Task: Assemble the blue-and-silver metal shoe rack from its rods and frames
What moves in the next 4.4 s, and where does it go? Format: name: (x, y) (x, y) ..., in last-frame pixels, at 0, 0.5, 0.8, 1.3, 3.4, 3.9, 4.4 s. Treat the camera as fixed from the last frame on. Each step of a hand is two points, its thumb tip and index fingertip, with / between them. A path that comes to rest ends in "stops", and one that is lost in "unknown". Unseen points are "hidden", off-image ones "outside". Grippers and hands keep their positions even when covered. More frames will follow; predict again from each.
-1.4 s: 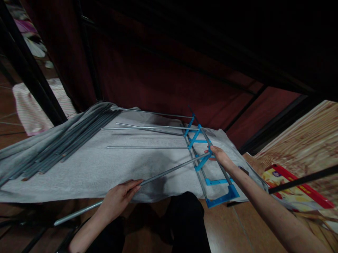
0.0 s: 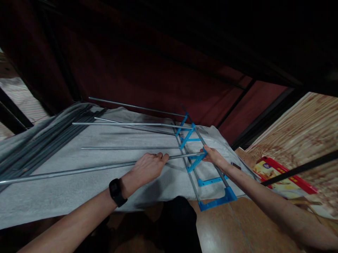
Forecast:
long silver metal rod: (117, 166) (117, 162) (117, 161) (116, 164) (146, 149) stops
long silver metal rod: hidden hidden hidden hidden (61, 167) (66, 173) (8, 216)
left hand: (158, 161)/(164, 161) (161, 159)/(164, 161) (165, 157)/(164, 160) (166, 158)/(164, 162) outside/(13, 220) (67, 185)/(68, 178) outside

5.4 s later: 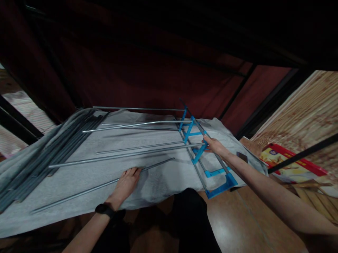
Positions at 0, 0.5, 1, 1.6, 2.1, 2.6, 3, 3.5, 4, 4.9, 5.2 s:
blue-and-silver shoe rack frame: (202, 152) (202, 148) (199, 146) (196, 143) stops
long silver metal rod: (132, 154) (131, 153) (129, 143) (126, 132) (130, 127) (133, 126) (133, 128) (134, 127) (134, 127) (134, 130) (134, 131)
long silver metal rod: (112, 182) (110, 183) (119, 175) (127, 172) (131, 167) (131, 165) (131, 163) (132, 163) (131, 163) (129, 161) (130, 159)
left hand: (136, 177)/(141, 170) (140, 173)/(146, 168) (147, 169)/(157, 161) (159, 165)/(166, 160) (163, 162)/(169, 159) (163, 161)/(170, 157) (164, 160)/(170, 156) (163, 161)/(170, 157) (164, 160)/(170, 157) stops

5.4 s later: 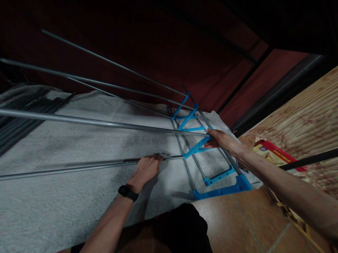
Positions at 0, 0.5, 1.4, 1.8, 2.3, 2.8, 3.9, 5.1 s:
long silver metal rod: (107, 124) (106, 129) (106, 129) (104, 131) (91, 128) (120, 134) (108, 133) (100, 136)
long silver metal rod: (101, 166) (100, 160) (101, 166) (104, 168) (109, 171) (122, 172) (115, 170) (116, 171)
left hand: (156, 163)/(163, 160) (160, 159)/(163, 160) (159, 161)/(163, 162) (162, 161)/(163, 162) (150, 169)/(157, 157) (132, 181)/(136, 166) (121, 141)/(126, 132) (122, 138)/(129, 133)

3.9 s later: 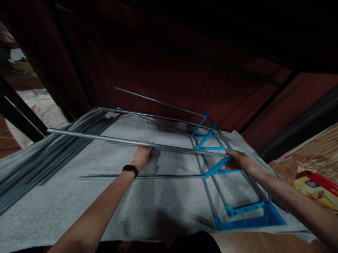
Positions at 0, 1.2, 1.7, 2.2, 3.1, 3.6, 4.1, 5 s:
long silver metal rod: (143, 144) (139, 146) (145, 146) (150, 148) (158, 149) (159, 148) (159, 148) (149, 147)
long silver metal rod: (144, 176) (145, 177) (146, 179) (147, 180) (151, 181) (152, 180) (152, 179) (148, 180)
long silver metal rod: hidden hidden hidden hidden (57, 163) (54, 168) (39, 193) (85, 213)
left hand: (149, 151)/(153, 145) (151, 149)/(155, 145) (140, 175)/(145, 167) (108, 219)/(114, 206) (46, 191)/(53, 183) (32, 199)/(44, 192) (7, 230)/(13, 217) outside/(37, 240)

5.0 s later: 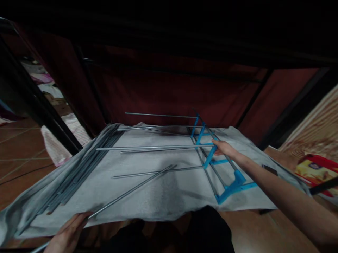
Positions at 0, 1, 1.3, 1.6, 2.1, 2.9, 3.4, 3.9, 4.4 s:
blue-and-silver shoe rack frame: (212, 156) (215, 157) (216, 156) (217, 155) (218, 157) (218, 155) (219, 154) stops
long silver metal rod: (157, 148) (150, 146) (150, 146) (154, 143) (154, 143) (155, 145) (156, 141) (157, 139) (159, 138)
long silver metal rod: (160, 172) (158, 171) (158, 172) (158, 169) (159, 170) (162, 171) (163, 167) stops
long silver metal rod: (119, 197) (156, 182) (156, 182) (156, 182) (158, 182) (177, 198) (172, 187) (172, 182) (174, 180)
left hand: (82, 226)/(92, 217) (205, 194)/(206, 183) (244, 194)/(239, 176) (236, 190)/(242, 177) (185, 182)/(186, 176) (195, 190)/(200, 182) (198, 185)/(203, 178) (199, 182)/(205, 176) (201, 182)/(207, 176)
right hand: (211, 141)/(213, 145) (214, 140)/(216, 146) (213, 140)/(216, 146) (221, 146)/(222, 150) (228, 153)/(227, 158) (224, 148)/(227, 156) (225, 148)/(229, 155) stops

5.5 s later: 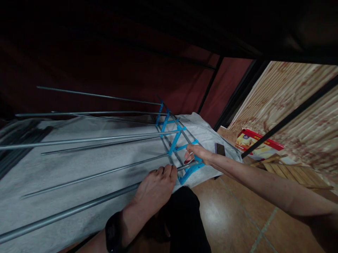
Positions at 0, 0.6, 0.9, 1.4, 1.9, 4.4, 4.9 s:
blue-and-silver shoe rack frame: (177, 143) (179, 144) (179, 144) (179, 144) (179, 146) (172, 146) (169, 146)
long silver metal rod: (99, 138) (105, 134) (104, 133) (103, 132) (88, 134) (124, 141) (112, 146)
long silver metal rod: (107, 172) (106, 169) (105, 169) (104, 169) (104, 171) (118, 174) (110, 176)
long silver metal rod: (114, 195) (121, 185) (121, 185) (120, 188) (95, 197) (119, 196) (102, 205)
left hand: (165, 178)/(174, 172) (171, 174)/(177, 171) (173, 173)/(178, 170) (176, 171)/(178, 173) (177, 174)/(179, 168) outside outside

